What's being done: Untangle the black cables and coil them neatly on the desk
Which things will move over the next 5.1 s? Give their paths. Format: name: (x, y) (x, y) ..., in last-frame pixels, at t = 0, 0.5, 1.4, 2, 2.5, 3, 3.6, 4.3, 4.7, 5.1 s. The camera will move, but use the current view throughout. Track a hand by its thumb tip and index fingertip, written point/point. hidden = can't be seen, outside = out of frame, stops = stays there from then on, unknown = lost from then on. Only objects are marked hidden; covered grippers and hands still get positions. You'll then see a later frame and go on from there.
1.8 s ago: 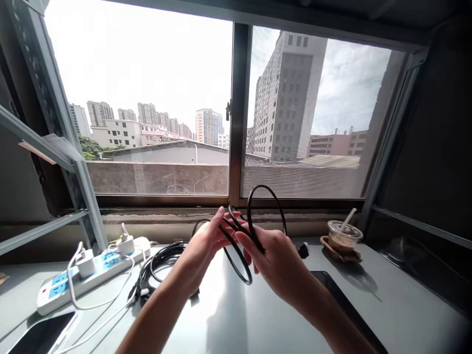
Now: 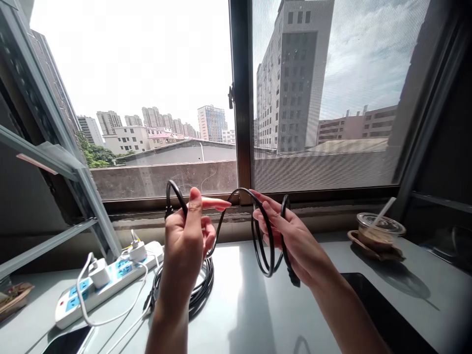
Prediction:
black HDMI cable: (254, 226) (261, 243) (235, 228) (238, 230) (245, 229) (253, 240) (251, 232) (236, 222) (240, 213) (239, 225)
left hand: (203, 189)/(227, 205) (226, 198)/(236, 210) (202, 195)/(226, 217) (193, 193)/(230, 238) (227, 212)/(242, 252) (246, 218)/(252, 246) (240, 229)/(251, 202) (226, 210)/(213, 226) (201, 197)/(191, 232) (213, 192)/(211, 218)
right hand: (262, 202)/(249, 193) (259, 212)/(241, 213) (242, 213)/(235, 202) (244, 207)/(244, 201) (258, 203)/(252, 195) (250, 237)/(239, 225) (247, 229)/(241, 231) (258, 209)/(253, 203) (260, 210)/(260, 189) (250, 214)/(243, 201)

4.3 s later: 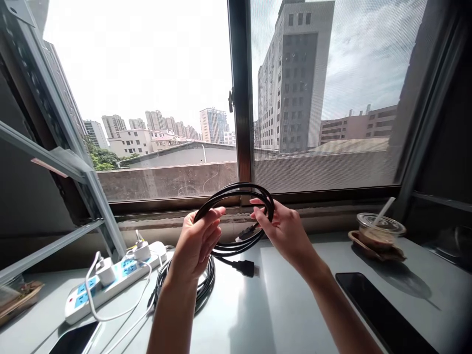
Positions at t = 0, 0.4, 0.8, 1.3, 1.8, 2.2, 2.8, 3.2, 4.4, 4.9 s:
black HDMI cable: (235, 221) (236, 213) (234, 224) (243, 230) (247, 237) (239, 235) (252, 234) (247, 254) (245, 267) (242, 269)
left hand: (225, 210)/(212, 225) (201, 198)/(192, 231) (212, 193)/(210, 218) (229, 194)/(215, 222) (237, 197)/(226, 224) (236, 200)/(222, 222) (248, 220)/(241, 215) (234, 242)/(238, 235) (241, 258)/(237, 255) (217, 239)/(209, 258)
right hand: (255, 209)/(251, 204) (256, 210)/(257, 190) (247, 213)/(241, 202) (261, 205)/(255, 189) (265, 203)/(258, 194) (257, 213)/(251, 199) (266, 214)/(260, 201) (260, 245)/(255, 244) (254, 264)/(254, 248) (259, 255)/(260, 240)

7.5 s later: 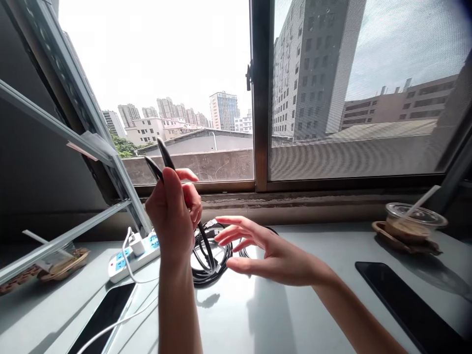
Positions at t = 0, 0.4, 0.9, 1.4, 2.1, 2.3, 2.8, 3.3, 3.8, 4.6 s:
black HDMI cable: (190, 211) (181, 202) (199, 204) (215, 226) (126, 202) (157, 212) (215, 222) (245, 205) (282, 240) (254, 249)
left hand: (175, 167)/(197, 183) (130, 184)/(184, 205) (155, 186)/(202, 214) (203, 171)/(215, 192) (135, 171)/(170, 190) (163, 168)/(184, 187) (205, 172)/(226, 190) (183, 169)/(205, 184) (262, 221)/(234, 178) (247, 243)/(243, 220)
right hand: (227, 269)/(214, 225) (234, 238)/(233, 217) (230, 236)/(225, 227) (222, 248)/(220, 249) (220, 271)/(207, 253) (218, 249)/(206, 257) (221, 267)/(219, 247) (300, 191)/(297, 197) (324, 181)/(346, 189) unknown

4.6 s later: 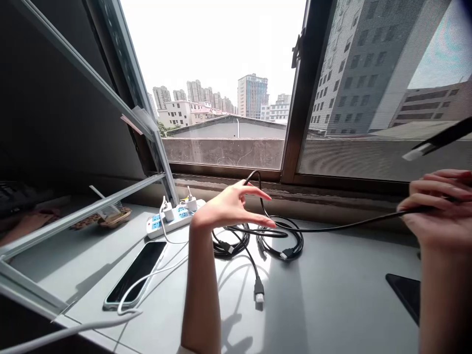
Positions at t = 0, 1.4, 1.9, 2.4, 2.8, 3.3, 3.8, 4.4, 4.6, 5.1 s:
black HDMI cable: (295, 226) (263, 205) (260, 199) (286, 169) (301, 174) (316, 180) (292, 171) (209, 211) (224, 219) (281, 199)

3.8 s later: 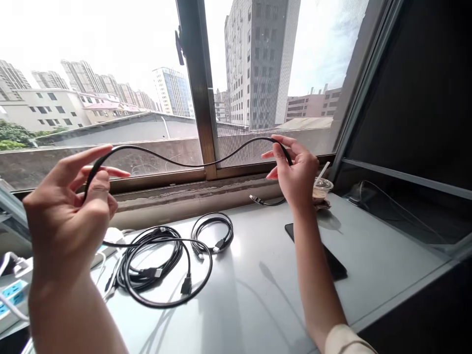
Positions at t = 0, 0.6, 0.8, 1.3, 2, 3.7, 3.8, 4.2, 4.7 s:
black HDMI cable: (188, 177) (56, 267) (97, 264) (180, 209) (185, 207) (224, 227) (203, 224) (178, 233) (183, 232)
right hand: (275, 144)/(270, 139) (173, 264)/(174, 245) (172, 252)/(177, 253) (213, 178)/(219, 180) (214, 174)/(220, 172) unknown

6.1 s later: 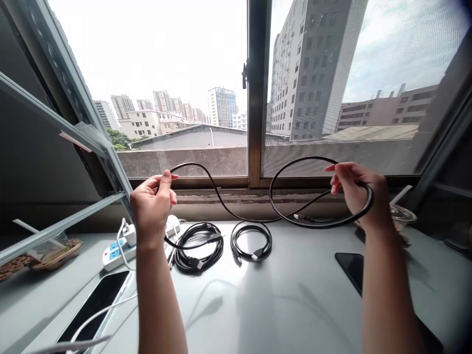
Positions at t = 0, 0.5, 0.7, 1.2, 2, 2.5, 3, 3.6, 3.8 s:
black HDMI cable: (269, 206) (274, 240) (282, 221) (286, 217) (251, 220) (252, 212) (237, 195) (257, 203) (252, 204)
left hand: (175, 171)/(180, 180) (226, 177)/(220, 195) (191, 164)/(194, 184) (216, 173)/(216, 195) (238, 180)/(223, 208) (222, 206)/(198, 219) (175, 171)/(181, 191) (229, 191)/(223, 180) (230, 191)/(226, 181)
right hand: (337, 165)/(326, 174) (291, 184)/(288, 194) (328, 165)/(309, 177) (301, 175)/(293, 163) (272, 231)/(271, 208) (277, 224)/(274, 225) (293, 193)/(293, 190) (323, 166)/(336, 179) (312, 166)/(320, 178)

